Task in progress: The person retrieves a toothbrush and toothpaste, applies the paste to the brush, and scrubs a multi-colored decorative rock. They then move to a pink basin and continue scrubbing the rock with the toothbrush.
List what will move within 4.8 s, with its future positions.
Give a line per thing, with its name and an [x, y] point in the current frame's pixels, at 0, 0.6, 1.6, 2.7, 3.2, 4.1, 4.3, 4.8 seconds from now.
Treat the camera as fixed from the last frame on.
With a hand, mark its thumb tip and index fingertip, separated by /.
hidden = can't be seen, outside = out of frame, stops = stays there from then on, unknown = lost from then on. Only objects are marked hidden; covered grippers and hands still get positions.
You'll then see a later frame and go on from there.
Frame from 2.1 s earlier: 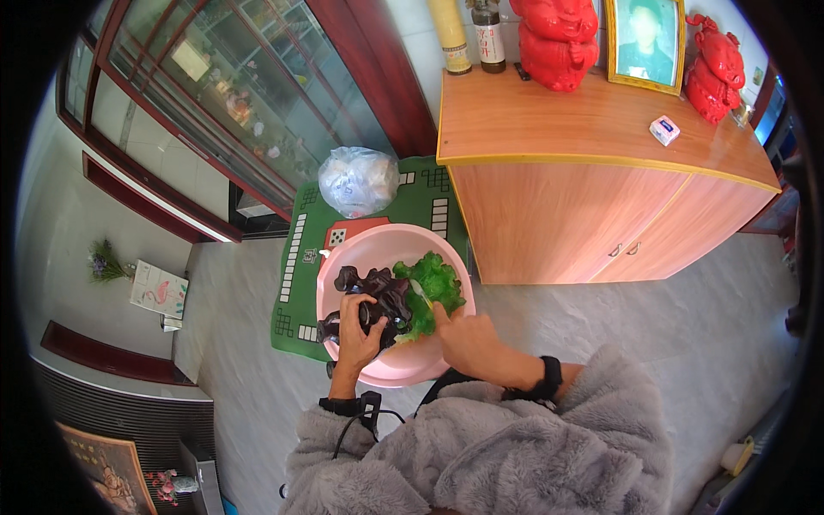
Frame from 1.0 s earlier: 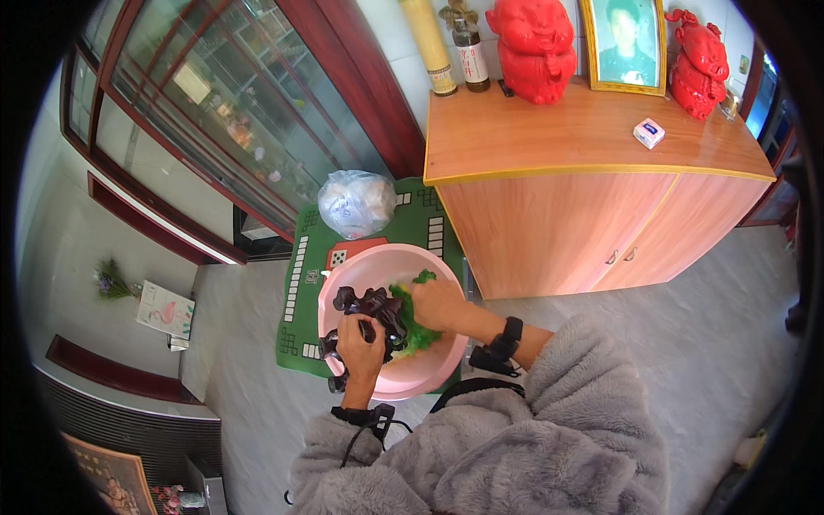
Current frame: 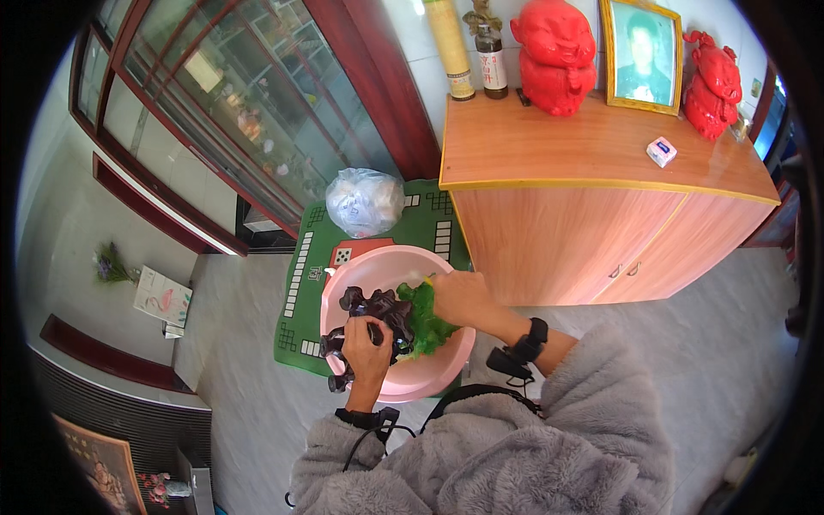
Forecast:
green and yellow cabbage ornament on dark base: [397, 322] [388, 321] [376, 328] [379, 330] [378, 326] [375, 324] [376, 321] [383, 320]
yellow toothbrush: [429, 282] [428, 291] [392, 330] [430, 337] [425, 330] [410, 301] [392, 278] [375, 273]
left hand: [382, 324]/[375, 325] [384, 325]/[377, 326] [397, 353]/[390, 351] [409, 389]/[389, 373] [399, 353]/[383, 344] [409, 349]/[384, 345] [406, 353]/[382, 347] [401, 358]/[377, 351]
right hand: [440, 302]/[441, 299] [437, 316]/[424, 300] [422, 352]/[401, 325] [454, 336]/[436, 325] [443, 336]/[415, 325] [424, 304]/[407, 303] [409, 281]/[395, 279] [400, 281]/[375, 272]

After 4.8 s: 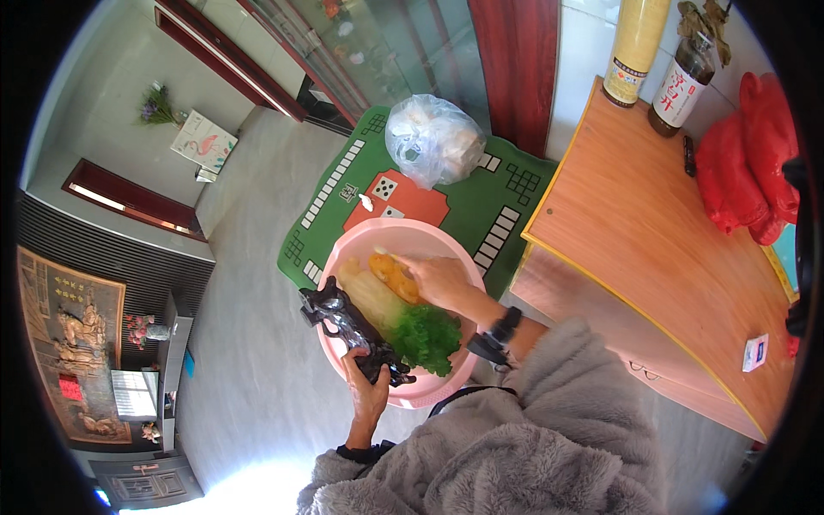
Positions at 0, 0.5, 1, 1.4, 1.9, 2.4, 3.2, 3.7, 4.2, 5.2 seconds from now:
green and yellow cabbage ornament on dark base: [385, 317] [383, 314] [386, 315] [383, 321] [373, 328] [372, 330] [393, 332] [389, 332] [374, 337] [395, 314]
yellow toothbrush: [399, 260] [429, 303] [448, 351] hidden hidden hidden [489, 326] [482, 277] [495, 254] [443, 204]
left hand: [384, 366]/[363, 349] [387, 359]/[352, 346] [382, 355]/[361, 346] [386, 353]/[364, 344] [388, 355]/[364, 347] [388, 354]/[364, 348] [335, 301]/[319, 277] [309, 316]/[292, 287] [279, 334]/[269, 305] [341, 321]/[342, 317]
right hand: [424, 283]/[400, 260] [454, 328]/[448, 305] [461, 376]/[458, 358] [447, 320]/[451, 328] [427, 323]/[434, 325] [441, 330]/[443, 326] [509, 352]/[500, 327] [484, 308]/[476, 303] [477, 271]/[467, 272] [419, 253]/[455, 230]

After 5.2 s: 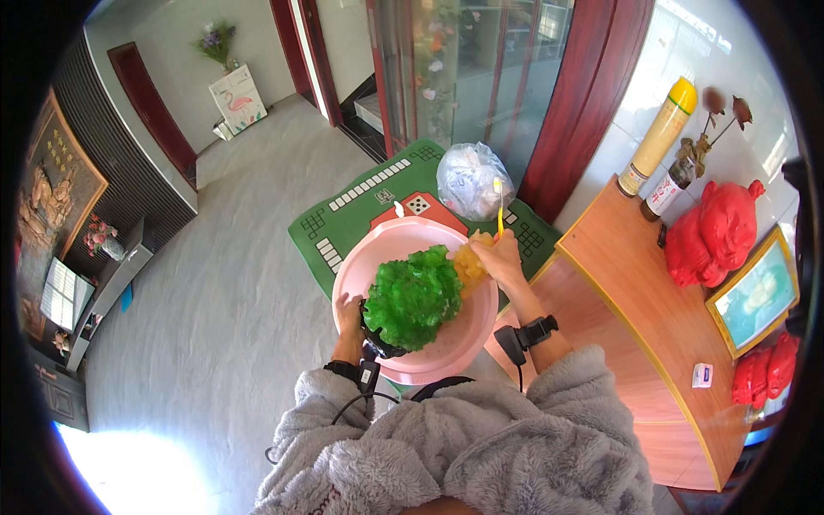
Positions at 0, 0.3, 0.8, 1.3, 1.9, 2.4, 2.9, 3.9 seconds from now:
yellow toothbrush: [500, 216] [493, 210] [481, 251] [459, 315] [436, 299] [444, 322] [447, 299] [455, 297]
left hand: [357, 291]/[355, 290] [394, 315]/[361, 272] [393, 313]/[363, 275] [397, 322]/[371, 283] [400, 321]/[370, 287] [404, 324]/[374, 287] stops
right hand: [472, 243]/[496, 240] [466, 238]/[489, 238] [490, 273]/[495, 272] [468, 326]/[478, 321] [461, 321]/[473, 318] [461, 327]/[474, 324] [467, 322]/[480, 318] [482, 320]/[495, 313]

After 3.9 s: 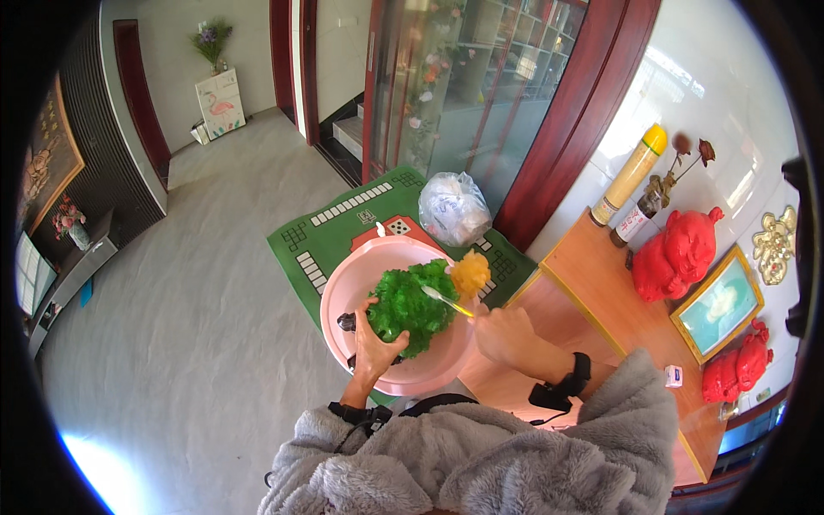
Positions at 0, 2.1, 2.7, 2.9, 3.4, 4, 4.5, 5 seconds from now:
yellow toothbrush: [455, 305] [435, 322] [435, 308] [445, 331] [443, 325] [455, 334] [443, 359] [442, 361]
left hand: [403, 333]/[374, 298] [418, 347]/[386, 311] [421, 351]/[389, 315] [419, 349]/[388, 313] [416, 347]/[386, 313] [408, 338]/[378, 305] [405, 342]/[378, 305] [392, 335]/[385, 310]
right hand: [480, 326]/[490, 321] [444, 338]/[456, 352] [443, 338]/[452, 351] [445, 342]/[455, 356] [450, 348]/[461, 357] [465, 368]/[477, 371] [450, 372]/[457, 376] [451, 376]/[457, 373]

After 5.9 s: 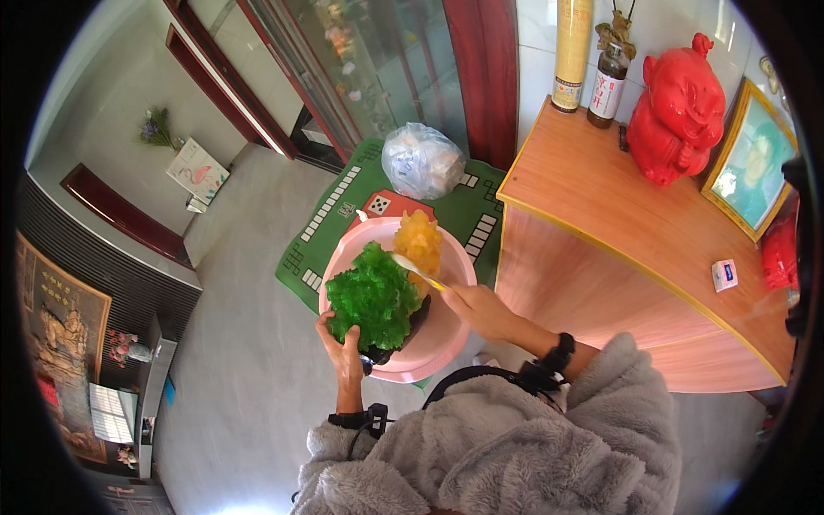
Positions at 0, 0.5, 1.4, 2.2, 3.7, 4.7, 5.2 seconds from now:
yellow toothbrush: [429, 279] [415, 291] [397, 283] [394, 309] [425, 271] [442, 304] [469, 297]
right hand: [446, 296]/[450, 303] [437, 310]/[441, 323] [413, 294]/[417, 323] [423, 316]/[433, 326] [450, 286]/[462, 304] [456, 312]/[464, 318] [472, 299]/[478, 303]

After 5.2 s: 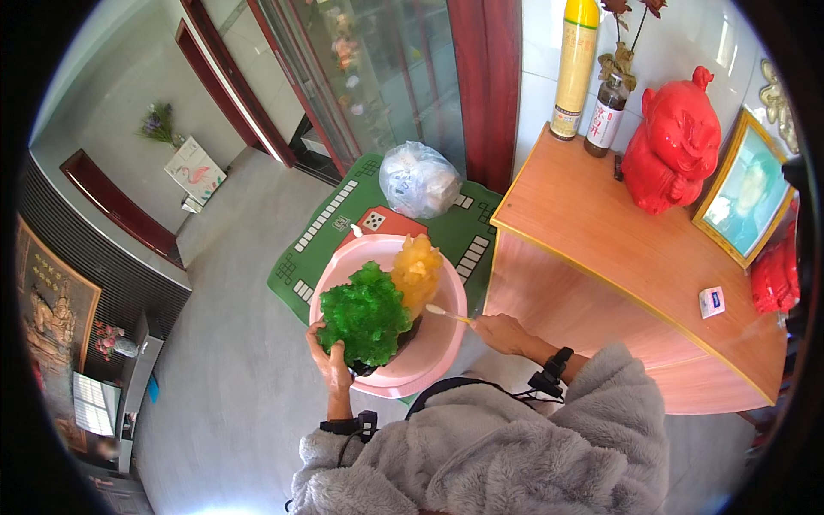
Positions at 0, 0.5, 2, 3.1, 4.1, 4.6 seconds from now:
yellow toothbrush: [458, 318] [459, 283] [436, 256] [436, 262] [438, 235] [428, 251]
right hand: [462, 320]/[468, 323] [459, 290]/[465, 294] [459, 273]/[461, 281] [455, 272]/[460, 298] [444, 237]/[463, 237] [434, 243]/[467, 240]

